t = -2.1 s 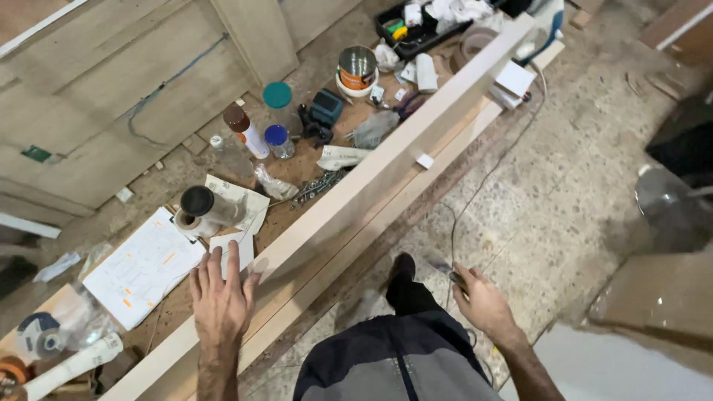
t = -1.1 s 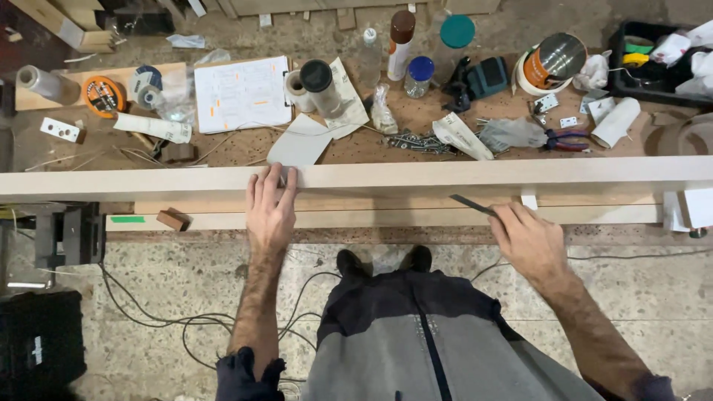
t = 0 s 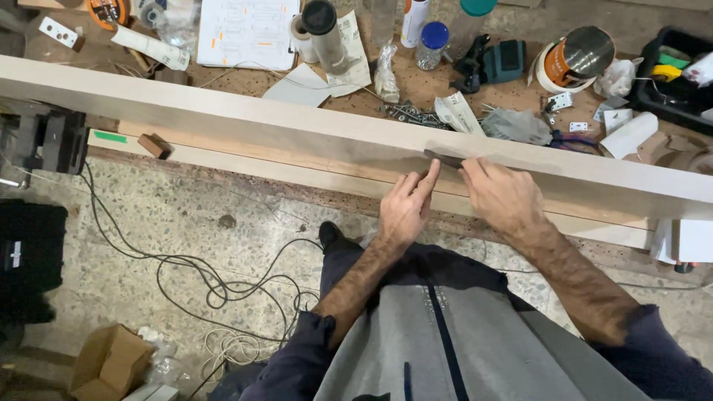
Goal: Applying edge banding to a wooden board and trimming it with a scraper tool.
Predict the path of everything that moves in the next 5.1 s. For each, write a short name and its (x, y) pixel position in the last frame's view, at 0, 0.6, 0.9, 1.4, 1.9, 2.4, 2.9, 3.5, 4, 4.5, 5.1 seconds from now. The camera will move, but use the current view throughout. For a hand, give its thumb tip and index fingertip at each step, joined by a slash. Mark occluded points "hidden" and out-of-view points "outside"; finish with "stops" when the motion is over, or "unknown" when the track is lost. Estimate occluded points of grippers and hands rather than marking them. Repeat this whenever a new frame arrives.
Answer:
metal scraper with dark handle: (451, 160) (453, 160) (447, 157) (439, 154) (432, 151) (417, 149) (385, 147) (357, 148) (334, 146) (309, 142) (302, 144)
left hand: (428, 193)/(438, 159) (423, 197)/(434, 157) (420, 194)/(431, 155) (417, 192)/(424, 151) (413, 185)/(414, 149) (401, 183)/(398, 146) (381, 183)/(372, 144) (354, 183)/(341, 142) (338, 183)/(321, 142) (324, 181)/(305, 139) (317, 182)/(291, 141)
right hand: (462, 173)/(471, 171) (457, 173)/(467, 171) (454, 171)/(464, 168) (447, 167)/(457, 165) (437, 162)/(446, 159) (421, 158)/(430, 156) (395, 156)/(403, 154) (360, 154)/(367, 150) (334, 154)/(345, 152) (321, 152)/(331, 150) (308, 153)/(317, 150)

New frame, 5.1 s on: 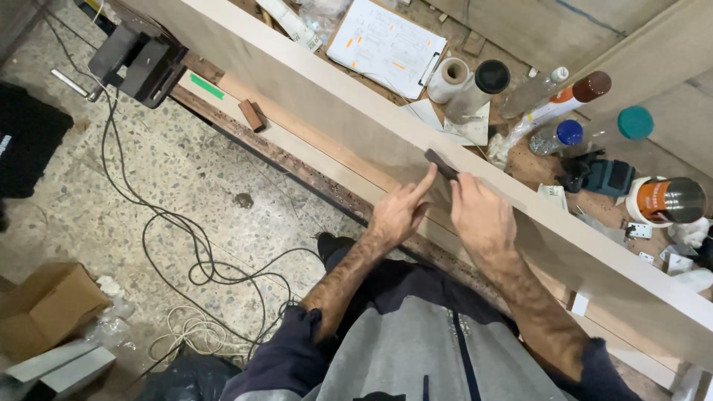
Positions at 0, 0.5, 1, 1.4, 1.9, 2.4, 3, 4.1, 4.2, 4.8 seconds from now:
metal scraper with dark handle: (447, 169) (432, 158) (428, 152) (426, 154) (400, 136) (381, 125) (361, 113) (221, 32) (217, 32) (190, 13)
left hand: (427, 206)/(431, 161) (420, 200)/(423, 155) (414, 195)/(417, 152) (410, 192)/(411, 147) (395, 181)/(395, 135) (372, 173)/(371, 124) (350, 162)/(353, 114) (234, 86)/(221, 36) (231, 89)/(218, 37) (213, 71)/(198, 19)
right hand: (450, 180)/(458, 181) (443, 173)/(451, 175) (437, 170)/(445, 169) (430, 163)/(438, 165) (410, 148)/(419, 151) (389, 141)/(399, 143) (364, 126)/(371, 125) (223, 46)/(235, 49) (218, 45)/(230, 48) (191, 22)/(201, 24)

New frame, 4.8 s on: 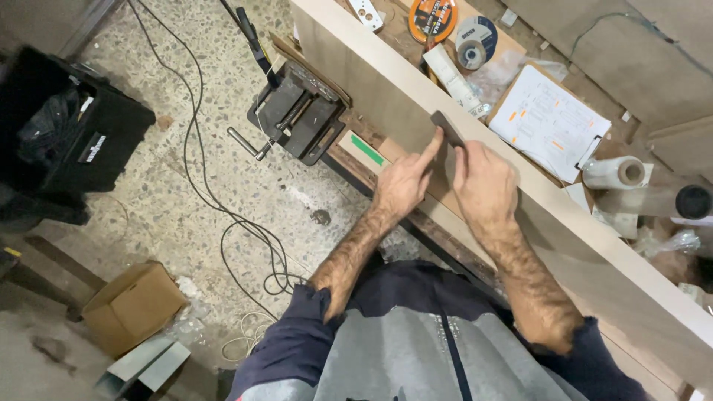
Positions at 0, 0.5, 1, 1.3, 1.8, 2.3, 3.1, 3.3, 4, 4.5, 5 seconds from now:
metal scraper with dark handle: (451, 134) (386, 78) (382, 181) (491, 263) (472, 277) (463, 244) (462, 228) stops
metal vise crank handle: (246, 144) (246, 144) (246, 144) (246, 144) (246, 144) (246, 144) (246, 144) (246, 144) (251, 170) (259, 173) (258, 183)
left hand: (429, 174)/(440, 128) (370, 128)/(369, 76) (309, 105)/(297, 67) (374, 119)/(387, 75) (403, 134)/(418, 99) (425, 218)/(437, 201) (358, 189)/(356, 184) (307, 166)/(303, 160) (243, 162)/(254, 174) (233, 149)/(256, 162) (314, 164)/(313, 143)
right hand: (458, 149)/(466, 150) (388, 90)/(396, 94) (385, 185)/(391, 180) (491, 272)/(498, 269) (480, 286)/(486, 285) (476, 263)/(481, 246) (500, 343)/(508, 333) (501, 313)/(509, 302) (514, 242)/(552, 226) (502, 228)/(544, 215) (507, 238)/(558, 210)

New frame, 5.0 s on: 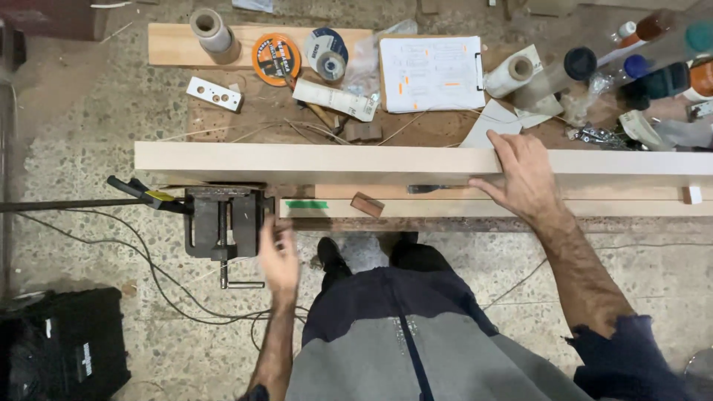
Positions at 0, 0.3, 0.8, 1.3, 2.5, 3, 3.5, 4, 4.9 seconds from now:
metal scraper with dark handle: (432, 187) (432, 187) (432, 187) (433, 202) hidden (380, 250) (380, 250) (365, 199) (463, 320)
small brown sanding block: (367, 204) (364, 202) (400, 205) (423, 225) (385, 223) (367, 303) (368, 334) (372, 313) (427, 327)
left hand: (284, 233)/(270, 217) (378, 216)/(382, 199) (406, 222)/(411, 212) (427, 233)/(431, 222) (391, 229)/(379, 219) (387, 304)/(372, 299) (373, 331)/(364, 330) (375, 316)/(362, 311) (430, 348)/(424, 328)
right hand: (475, 180)/(496, 133) (486, 223)/(490, 209) (466, 227)/(462, 195) (465, 219)/(457, 194) (460, 241)/(462, 230) (462, 266)/(459, 258) (410, 259)/(406, 250) (362, 211)/(367, 192) (479, 318)/(459, 292)

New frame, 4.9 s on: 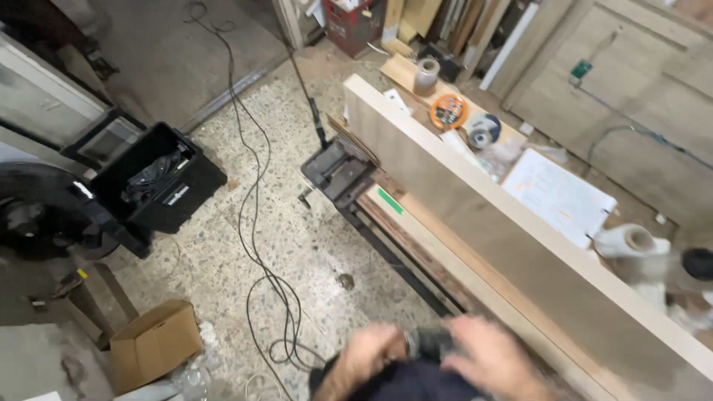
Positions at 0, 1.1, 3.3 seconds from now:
metal scraper with dark handle: (435, 343) (445, 166) hidden
left hand: (385, 358)/(394, 337) (424, 157)/(425, 151) unknown
right hand: (449, 365)/(449, 325) (572, 362)/(628, 363) outside

